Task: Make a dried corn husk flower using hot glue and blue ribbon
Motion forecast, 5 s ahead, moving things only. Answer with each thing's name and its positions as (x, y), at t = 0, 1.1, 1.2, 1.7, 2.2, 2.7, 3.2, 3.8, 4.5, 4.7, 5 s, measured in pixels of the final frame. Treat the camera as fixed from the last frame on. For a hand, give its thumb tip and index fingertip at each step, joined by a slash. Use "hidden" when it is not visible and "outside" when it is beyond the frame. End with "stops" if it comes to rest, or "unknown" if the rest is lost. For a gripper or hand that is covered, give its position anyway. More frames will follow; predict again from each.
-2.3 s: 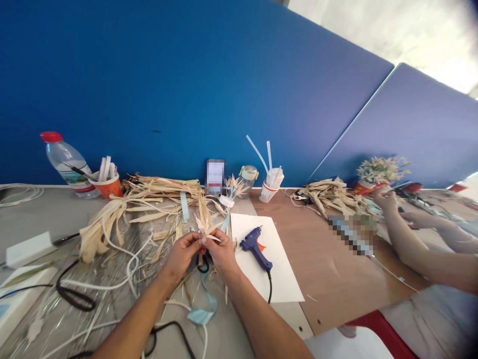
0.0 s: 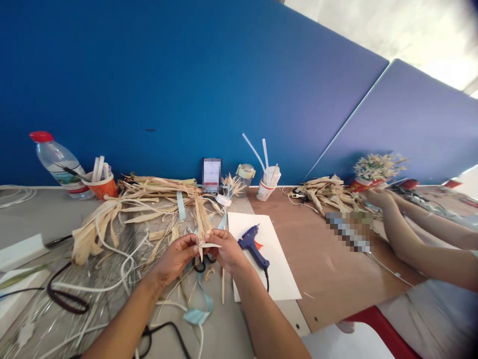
corn husk flower: (202, 244) (200, 245) (200, 244) (200, 240) (200, 240) (201, 244) (199, 242) (199, 239) (183, 224) (180, 222) (184, 224)
left hand: (201, 247)/(201, 246) (201, 247)/(202, 247) (201, 246)/(201, 245) (199, 243)/(198, 241) (199, 244)/(199, 242) (200, 245)/(199, 247) (198, 243)/(200, 242) (198, 243)/(197, 240) (187, 231)/(182, 230) stops
right hand: (204, 236)/(206, 242) (203, 238)/(206, 244) (204, 238)/(205, 243) (209, 233)/(211, 238) (215, 227)/(210, 226) (214, 228)/(217, 232) (204, 234)/(204, 239) (209, 232)/(211, 235) (220, 222)/(221, 232) (216, 226)/(215, 228) (207, 233)/(204, 230)

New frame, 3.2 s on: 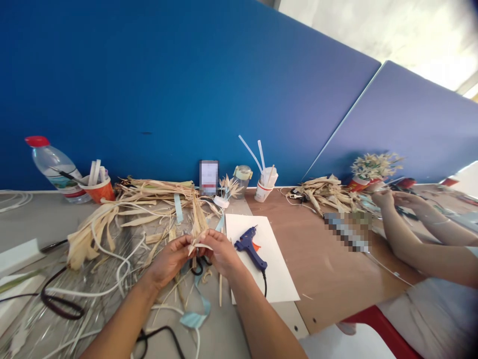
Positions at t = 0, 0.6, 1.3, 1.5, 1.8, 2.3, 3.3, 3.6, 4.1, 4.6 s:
corn husk flower: (196, 244) (196, 242) (180, 226) (177, 224) (180, 227) (190, 235) (192, 240) (193, 238) (190, 237) (188, 237)
left hand: (195, 246)/(197, 245) (194, 245)/(194, 242) (183, 234)/(178, 233) (181, 232)/(176, 231) (183, 234)/(179, 233) (192, 240)/(191, 234) (195, 245)/(196, 242) (194, 244)/(196, 239) (191, 240)/(190, 239) (187, 236)/(184, 241)
right hand: (200, 237)/(201, 241) (206, 234)/(208, 238) (216, 224)/(217, 233) (213, 228)/(212, 230) (204, 235)/(201, 233) (196, 242)/(192, 237) (196, 244)/(197, 246) (195, 244)/(199, 243) (193, 246)/(196, 245) (198, 240)/(200, 241)

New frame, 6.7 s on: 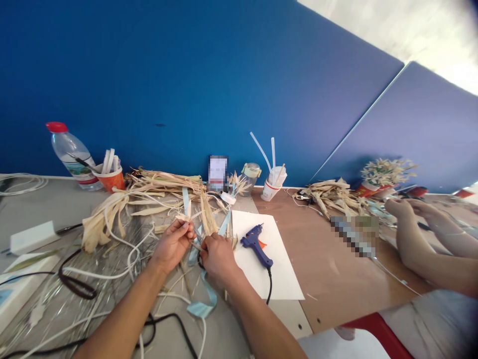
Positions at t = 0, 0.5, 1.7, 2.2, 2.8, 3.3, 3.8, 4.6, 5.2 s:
corn husk flower: (187, 217) (187, 219) (198, 225) (205, 231) (207, 233) (206, 234) (205, 236) (203, 234) (203, 233)
left hand: (191, 224)/(187, 226) (191, 225)/(187, 225) (197, 229)/(195, 226) (205, 237)/(202, 232) stops
right hand: (204, 251)/(202, 250) (217, 228)/(217, 229) (211, 230)/(212, 234) (214, 225)/(215, 230) (212, 227)/(214, 232) (210, 228)/(214, 233) (213, 227)/(215, 232) (230, 219)/(232, 226) (213, 225)/(211, 233)

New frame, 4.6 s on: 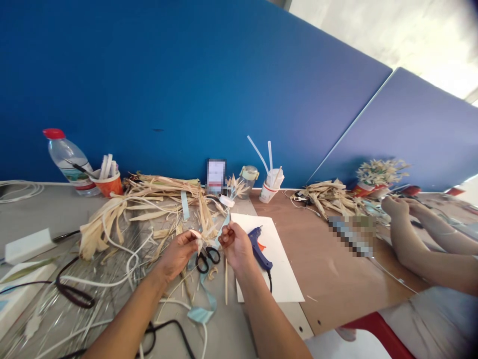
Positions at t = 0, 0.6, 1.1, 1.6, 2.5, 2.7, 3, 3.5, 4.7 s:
corn husk flower: (203, 238) (203, 237) (205, 240) (202, 236) (194, 232) (194, 232) (193, 232) stops
blue hot glue gun: (255, 244) (255, 244) (255, 244) (255, 244) (250, 242) (251, 243) (267, 233) (256, 215) (227, 235)
left hand: (202, 241)/(201, 239) (204, 240)/(203, 238) (205, 241)/(205, 241) (202, 238)/(200, 236) (196, 235)/(193, 235) (196, 236)/(193, 236) (195, 235)/(193, 234) (196, 238)/(192, 235) (192, 233)/(191, 234)
right hand: (230, 223)/(231, 229) (213, 229)/(211, 237) (211, 230)/(213, 235) (218, 226)/(218, 226) (257, 259)/(259, 250) (259, 258)/(261, 245) (274, 245)/(273, 232) (251, 235)/(243, 224) (224, 249)/(220, 246)

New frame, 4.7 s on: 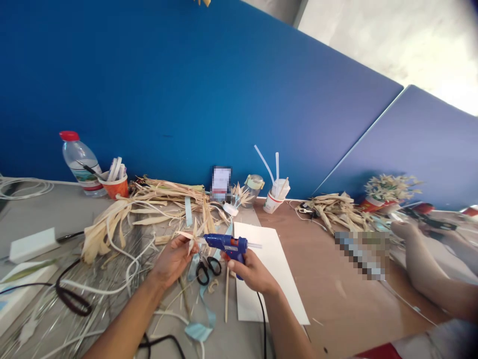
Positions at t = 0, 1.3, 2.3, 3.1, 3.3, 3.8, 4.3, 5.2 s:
corn husk flower: (193, 238) (192, 236) (193, 237) (193, 237) (193, 237) (192, 237) (192, 241) (203, 242)
blue hot glue gun: (230, 246) (231, 245) (229, 245) (230, 245) (229, 246) (246, 236) (253, 259) (258, 263)
right hand: (227, 261)/(222, 257) (226, 260)/(227, 262) (225, 260)/(225, 263) (227, 260)/(226, 263) (226, 262)/(224, 265) (240, 246)/(239, 243) (258, 270)/(261, 265) (203, 244)/(201, 242)

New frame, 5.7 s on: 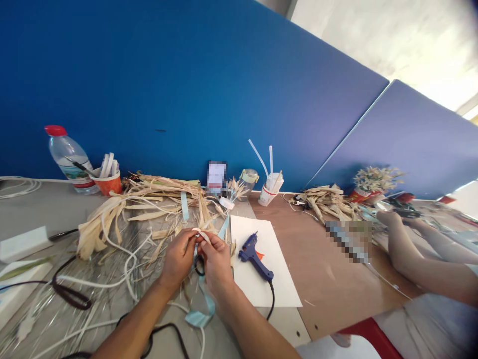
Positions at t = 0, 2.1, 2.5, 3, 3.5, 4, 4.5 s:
corn husk flower: (201, 234) (208, 245) (205, 241) (207, 246) (205, 238) (203, 237) (205, 241)
left hand: (198, 238)/(199, 234) (201, 244)/(210, 243) (200, 240)/(208, 242) (202, 243)/(209, 246) (199, 239)/(201, 244) (200, 239)/(203, 241) (204, 241)/(206, 246)
right hand: (200, 240)/(197, 234) (212, 237)/(215, 240) (215, 233)/(213, 237) (210, 239)/(215, 244) (219, 231)/(214, 232) (217, 232)/(214, 231) (213, 235)/(210, 236)

